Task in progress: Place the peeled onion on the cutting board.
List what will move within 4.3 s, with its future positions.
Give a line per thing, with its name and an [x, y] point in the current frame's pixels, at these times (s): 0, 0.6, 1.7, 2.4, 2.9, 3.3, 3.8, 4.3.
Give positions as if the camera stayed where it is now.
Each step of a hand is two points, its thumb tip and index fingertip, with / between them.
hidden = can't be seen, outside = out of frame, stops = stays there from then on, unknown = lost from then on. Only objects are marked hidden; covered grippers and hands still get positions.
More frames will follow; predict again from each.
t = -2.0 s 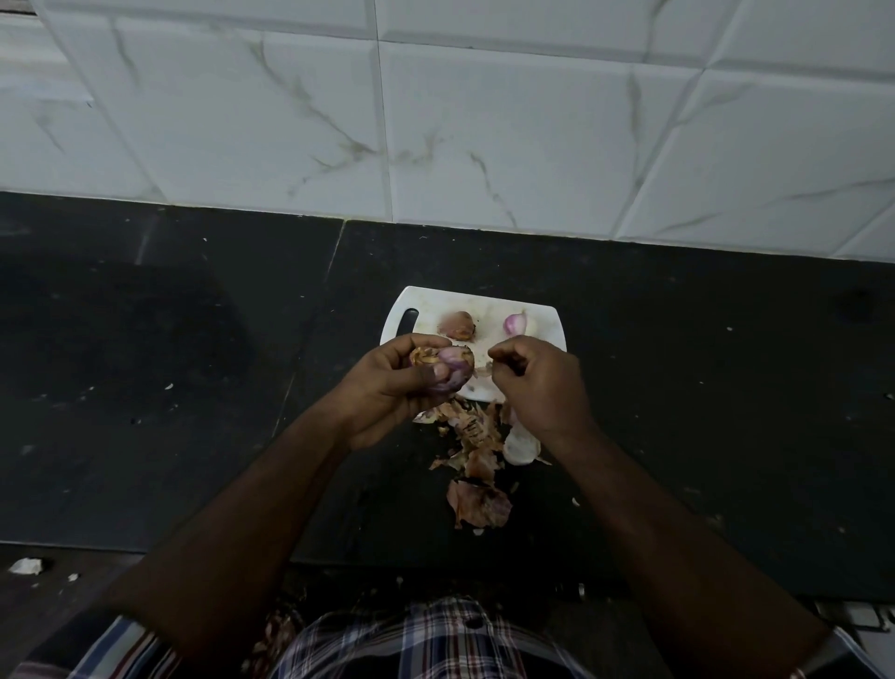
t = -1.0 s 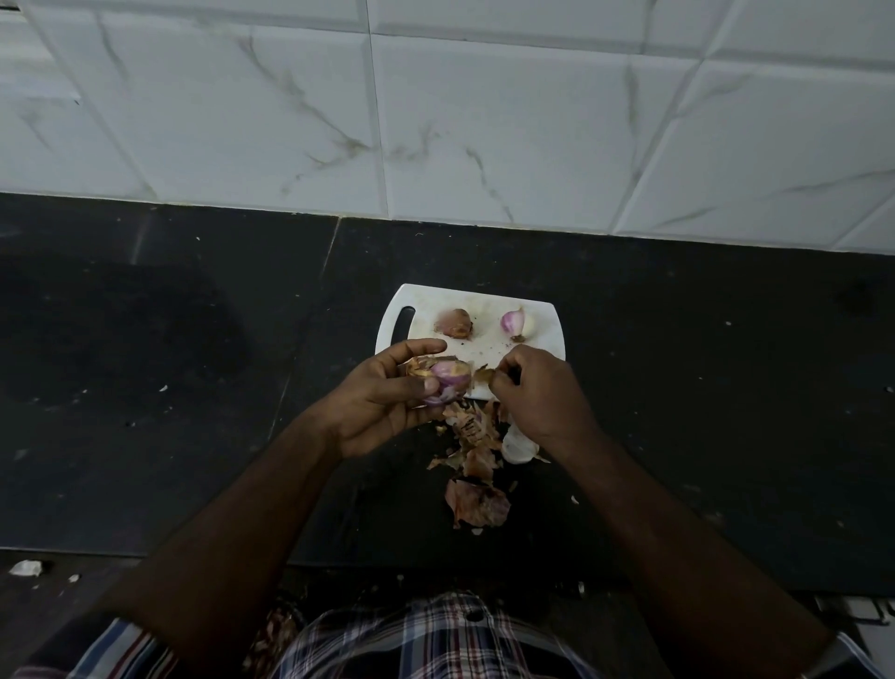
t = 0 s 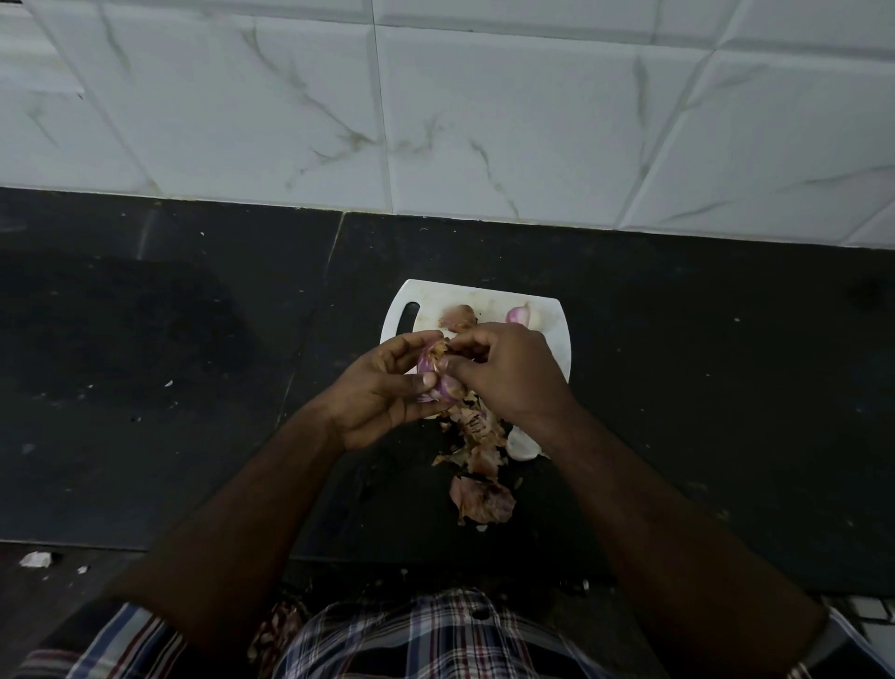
purple onion: [438, 372] [442, 359] [433, 346] [442, 355] [433, 357] [435, 360] [434, 362] [423, 367]
left hand: [438, 383]/[447, 343] [448, 368]/[445, 333] [456, 370]/[432, 319] [450, 374]/[446, 331] [434, 374]/[439, 328] [435, 378]/[440, 332] [428, 371]/[439, 331] [429, 374]/[435, 333]
right hand: [441, 356]/[444, 344] [459, 344]/[457, 327] [453, 346]/[451, 327] [478, 342]/[473, 335] [443, 357]/[445, 337] [462, 348]/[453, 331] [488, 340]/[478, 327] [484, 351]/[481, 332]

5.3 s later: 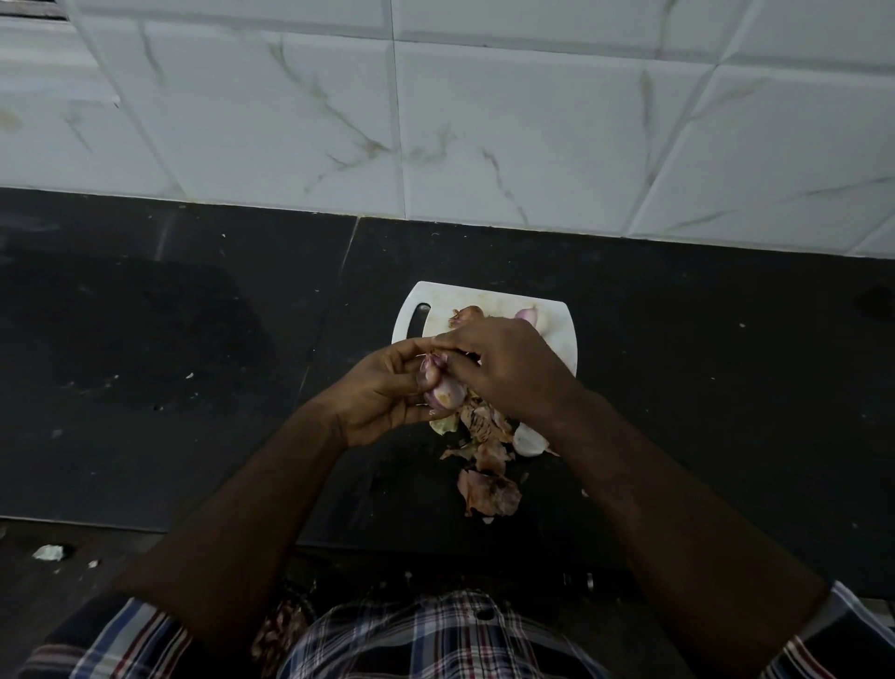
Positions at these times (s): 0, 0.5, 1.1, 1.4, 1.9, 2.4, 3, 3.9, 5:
purple onion: [441, 382] [446, 376] [447, 377] [448, 379] [447, 367] [435, 352] [447, 366] [455, 360] [454, 347]
left hand: [441, 374]/[456, 351] [450, 376]/[461, 346] [449, 374]/[462, 347] [463, 383]/[468, 352] [462, 376]/[466, 340] [430, 355]/[442, 324] [453, 373]/[460, 344] [462, 377]/[469, 343] [464, 352]/[462, 344]
right hand: [448, 350]/[432, 344] [461, 347]/[451, 335] [461, 350]/[443, 336] [463, 356]/[446, 343] [478, 342]/[469, 331] [526, 380]/[502, 370] [469, 363]/[458, 341] [479, 347]/[472, 345] [479, 340]/[459, 312]

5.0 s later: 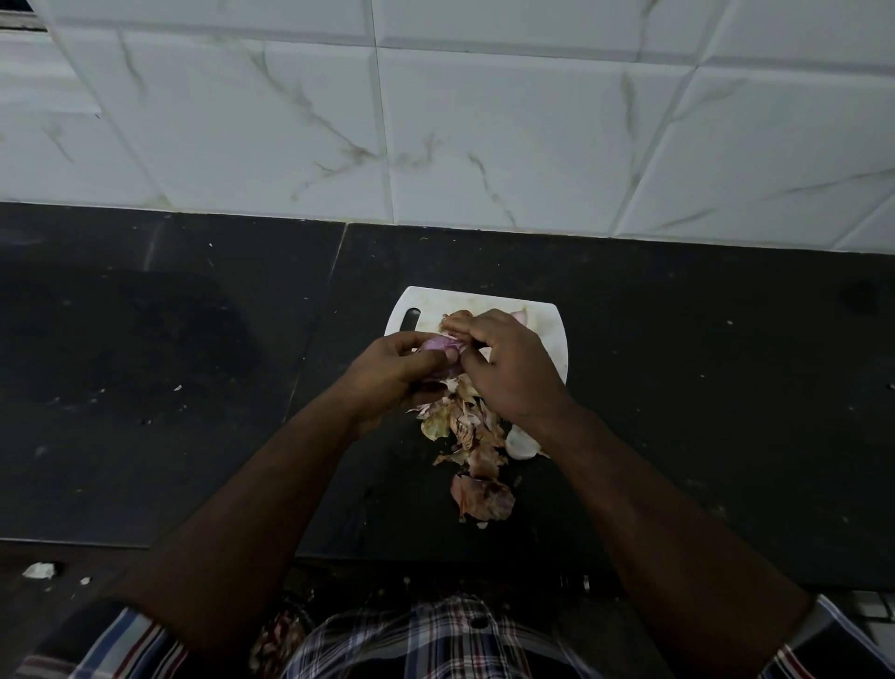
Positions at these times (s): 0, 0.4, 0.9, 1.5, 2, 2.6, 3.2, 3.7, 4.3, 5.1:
purple onion: [443, 353] [451, 366] [446, 363] [444, 363] [444, 375] [437, 368] [438, 361] [436, 360] [435, 361] [427, 352]
left hand: [453, 357]/[452, 349] [460, 387]/[460, 334] [447, 379]/[455, 339] [441, 371]/[455, 346] [454, 371]/[458, 335] [450, 381]/[453, 335] [459, 393]/[454, 329] [457, 398]/[453, 332] [455, 390]/[453, 335] [423, 348]/[441, 340]
right hand: [468, 345]/[447, 317] [504, 332]/[493, 324] [486, 367]/[473, 339] [471, 365]/[462, 349] [482, 347]/[481, 337] [469, 344]/[470, 330] [443, 348]/[451, 332] [448, 351]/[457, 345] [447, 354]/[460, 355] [466, 390]/[464, 381]

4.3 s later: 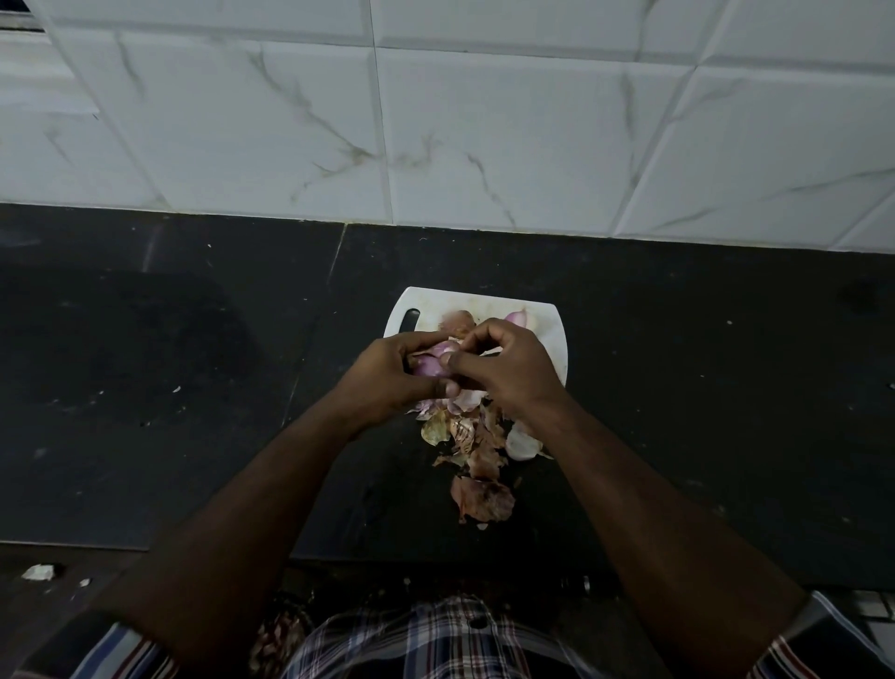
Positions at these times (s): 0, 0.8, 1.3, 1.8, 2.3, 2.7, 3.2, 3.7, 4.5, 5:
purple onion: [435, 363] [427, 353] [437, 366] [424, 381] [420, 373] [427, 363] [436, 365] [434, 369] [422, 361] [428, 356]
left hand: [455, 391]/[452, 337] [422, 350]/[440, 341] [442, 369]/[450, 348] [425, 379]/[451, 362] [421, 366]/[446, 353] [429, 376]/[440, 335] [437, 375]/[447, 345] [441, 373]/[450, 351] [415, 356]/[435, 339] [420, 365]/[435, 337]
right hand: [446, 355]/[460, 356] [466, 391]/[464, 382] [467, 361]/[461, 354] [475, 384]/[469, 366] [458, 367]/[452, 348] [485, 392]/[474, 379] [445, 389]/[433, 341] [452, 392]/[451, 367] [459, 393]/[463, 347] [449, 367]/[446, 339]

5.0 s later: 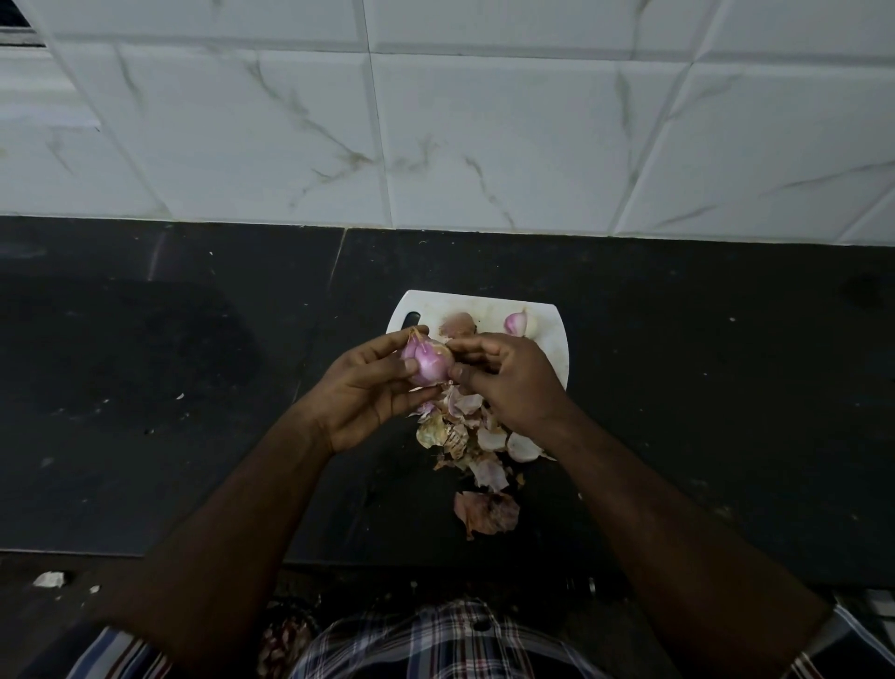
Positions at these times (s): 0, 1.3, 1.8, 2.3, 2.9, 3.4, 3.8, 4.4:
purple onion: [427, 360] [439, 358] [419, 354] [414, 361] [412, 406] [426, 419] stops
small peeled pale pink onion segment: hidden [472, 381] [481, 354] [475, 344] [480, 344] [478, 336] [474, 353] [447, 362]
left hand: [419, 369]/[434, 340] [442, 383]/[448, 336] [416, 354]/[429, 326] [455, 359]/[452, 356] [423, 335]/[435, 382] [450, 364]/[456, 393] [474, 381]/[471, 335] [446, 376]/[460, 367]
right hand: [448, 370]/[445, 342] [463, 361]/[458, 354] [476, 357]/[472, 335] [470, 354]/[477, 326] [478, 356]/[485, 322] [476, 340]/[483, 319] [477, 346]/[483, 335] [485, 371]/[476, 351]

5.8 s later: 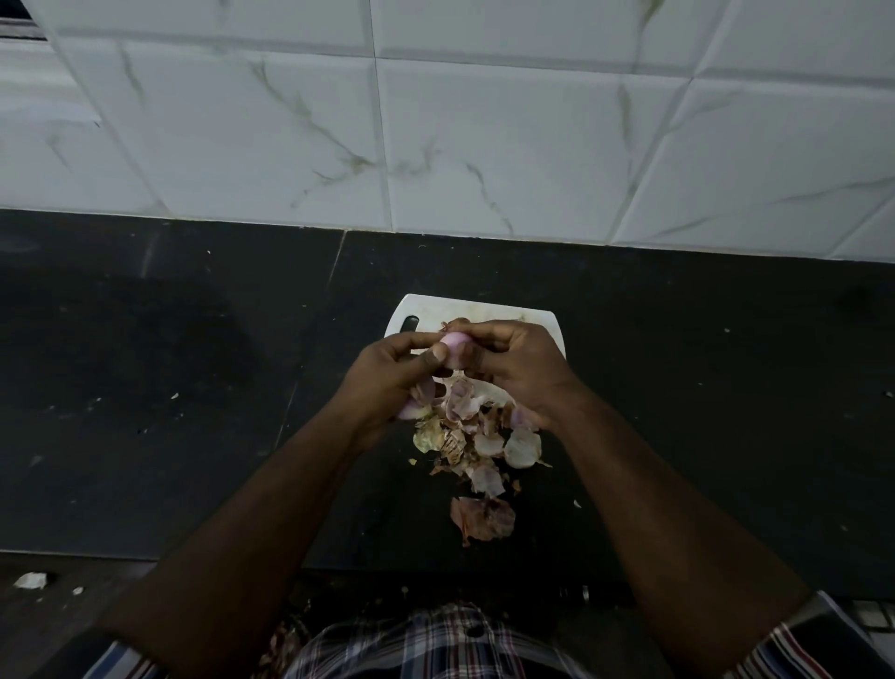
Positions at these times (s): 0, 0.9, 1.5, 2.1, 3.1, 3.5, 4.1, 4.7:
purple onion: [417, 400] [419, 397] [427, 409] [421, 381] hidden hidden [424, 393] [438, 347]
small peeled pale pink onion segment: [454, 349] [453, 345] [453, 362] [459, 368] [451, 382] [532, 319] [495, 311] [500, 297]
left hand: [443, 346]/[448, 354] [430, 341]/[446, 362] [457, 370]/[452, 361] [463, 397]/[462, 354] [435, 379]/[433, 391] [431, 340]/[431, 378] [432, 342]/[446, 361] [440, 353]/[453, 324]
right hand: [455, 349]/[454, 329] [474, 344]/[465, 334] [483, 346]/[477, 339] [496, 351]/[490, 338] [469, 373]/[472, 393] [547, 316]/[544, 332] [506, 303]/[508, 307] [494, 319]/[488, 308]

